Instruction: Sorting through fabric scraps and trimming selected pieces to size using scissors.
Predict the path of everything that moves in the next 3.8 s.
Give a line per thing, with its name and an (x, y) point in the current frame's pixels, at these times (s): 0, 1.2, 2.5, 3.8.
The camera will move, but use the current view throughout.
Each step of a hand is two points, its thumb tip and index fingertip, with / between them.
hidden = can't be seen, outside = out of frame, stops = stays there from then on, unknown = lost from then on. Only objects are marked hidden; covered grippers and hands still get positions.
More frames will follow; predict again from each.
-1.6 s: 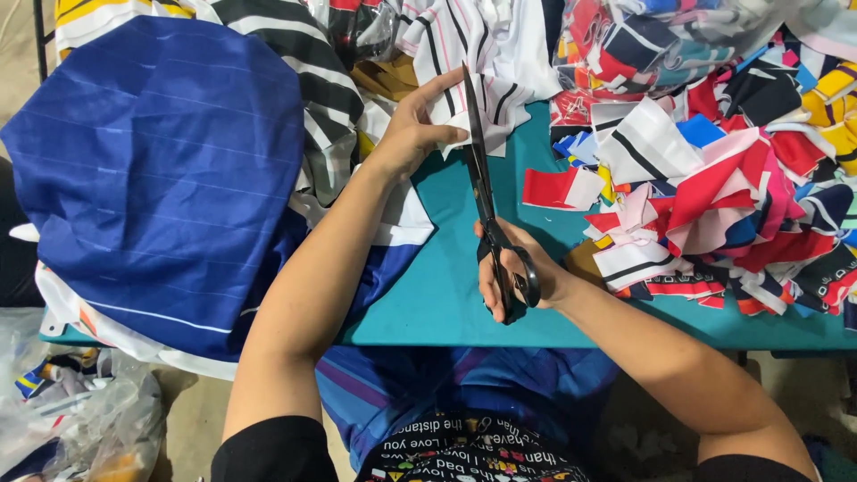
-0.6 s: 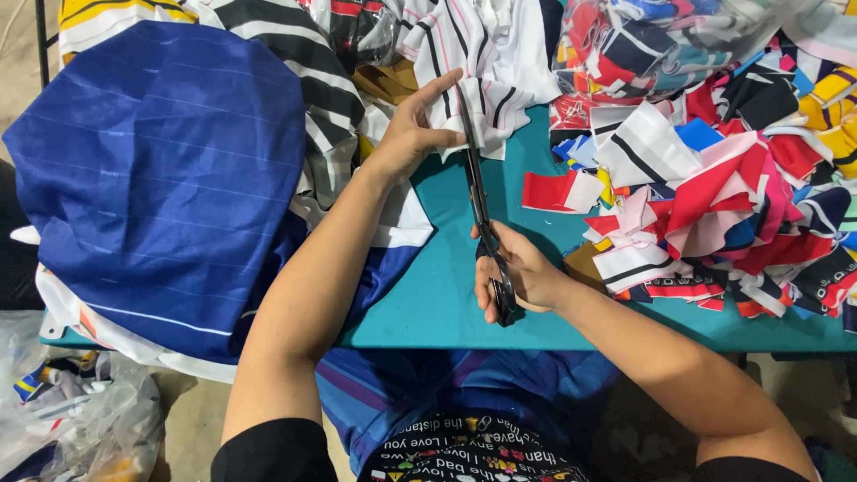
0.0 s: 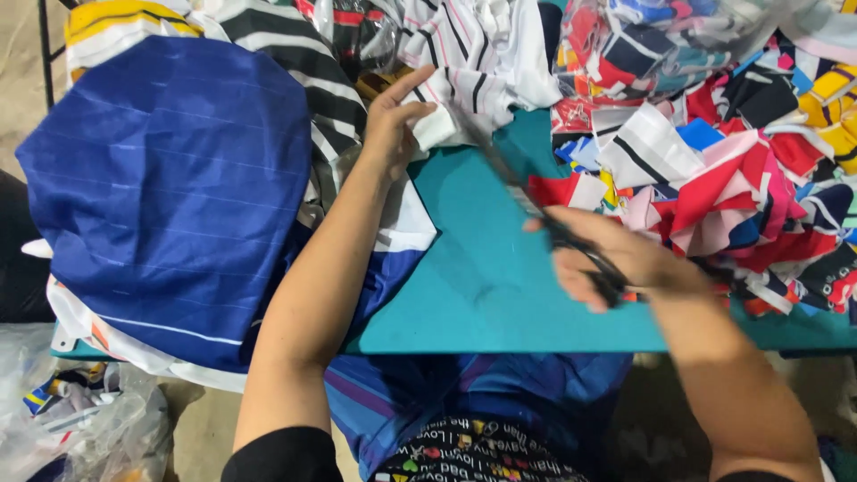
large black scissors: (533, 209) (542, 176) (474, 198) (475, 200)
left hand: (434, 111)/(431, 68) (435, 111)/(426, 66) (446, 136)/(447, 64) (445, 140)/(443, 67)
right hand: (559, 231)/(528, 227) (631, 200)/(557, 217) (488, 234)/(468, 232) (491, 252)/(470, 233)

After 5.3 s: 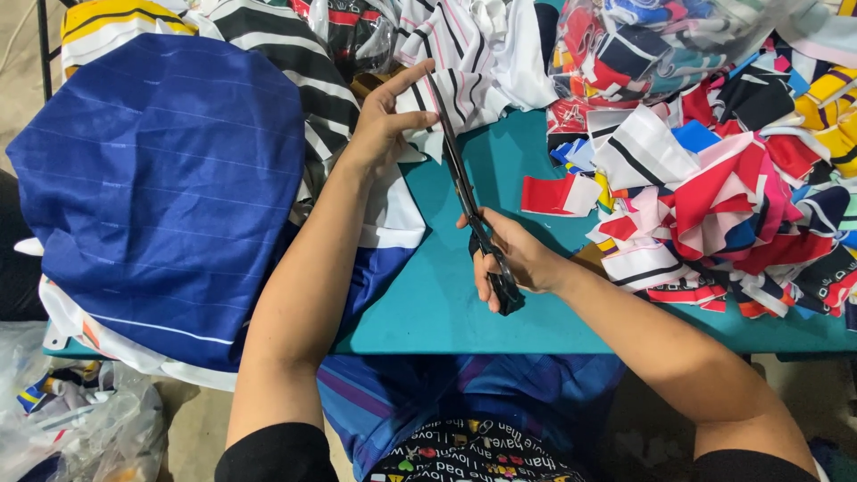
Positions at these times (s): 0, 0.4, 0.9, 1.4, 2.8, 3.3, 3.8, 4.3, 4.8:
left hand: (436, 121)/(433, 63) (446, 130)/(441, 63) (445, 130)/(441, 62) (432, 100)/(425, 63) (434, 97)/(429, 68) (436, 104)/(427, 65) (447, 128)/(435, 64) stops
right hand: (490, 262)/(459, 234) (492, 262)/(462, 231) (473, 264)/(459, 234) (486, 260)/(459, 234) (471, 265)/(457, 232) (488, 264)/(457, 234) (500, 256)/(459, 231) (492, 254)/(459, 229) (484, 253)/(457, 229)

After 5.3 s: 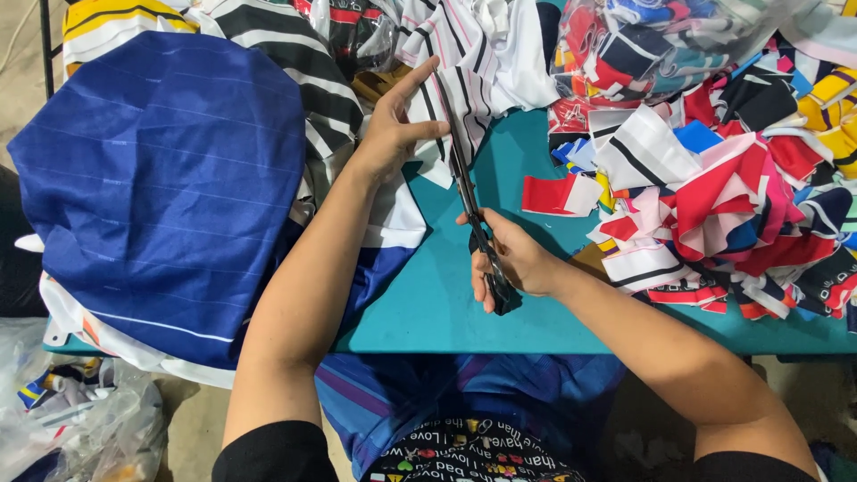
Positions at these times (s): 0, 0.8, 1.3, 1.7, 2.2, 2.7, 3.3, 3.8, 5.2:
left hand: (447, 130)/(437, 61) (434, 105)/(419, 48) (439, 130)/(434, 56) (447, 131)/(435, 58) (448, 134)/(434, 58) (447, 132)/(436, 61) (450, 136)/(435, 56) (453, 142)/(439, 61) (456, 146)/(440, 61)
right hand: (473, 261)/(457, 231) (480, 265)/(456, 232) (493, 260)/(457, 227) (496, 257)/(454, 220) (495, 256)/(462, 230) (494, 255)/(452, 223) (511, 263)/(470, 239) (505, 256)/(471, 234) (497, 251)/(468, 229)

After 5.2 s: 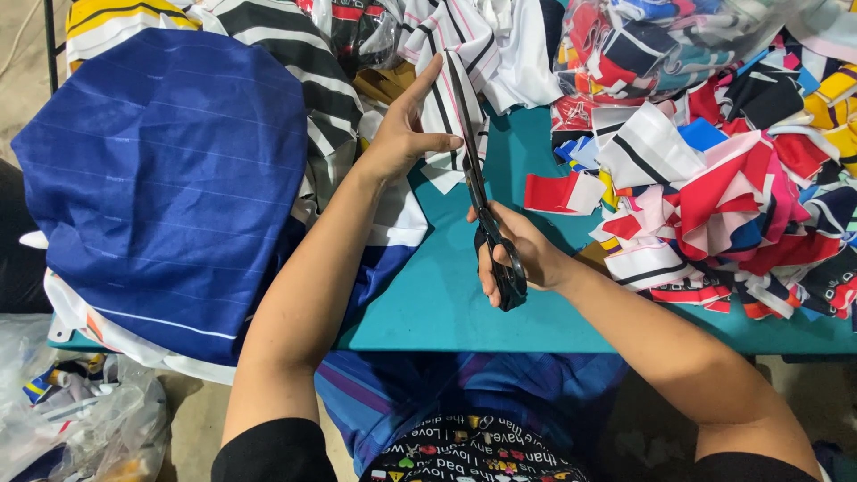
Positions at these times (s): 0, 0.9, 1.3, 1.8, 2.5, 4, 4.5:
left hand: (459, 144)/(443, 58) (445, 107)/(433, 51) (444, 115)/(434, 55) (457, 125)/(438, 55) (459, 130)/(440, 55) (460, 136)/(442, 60) (444, 118)/(439, 62)
right hand: (500, 249)/(470, 227) (482, 252)/(466, 228) (484, 255)/(464, 230) (494, 251)/(469, 226) (481, 253)/(468, 226) stops

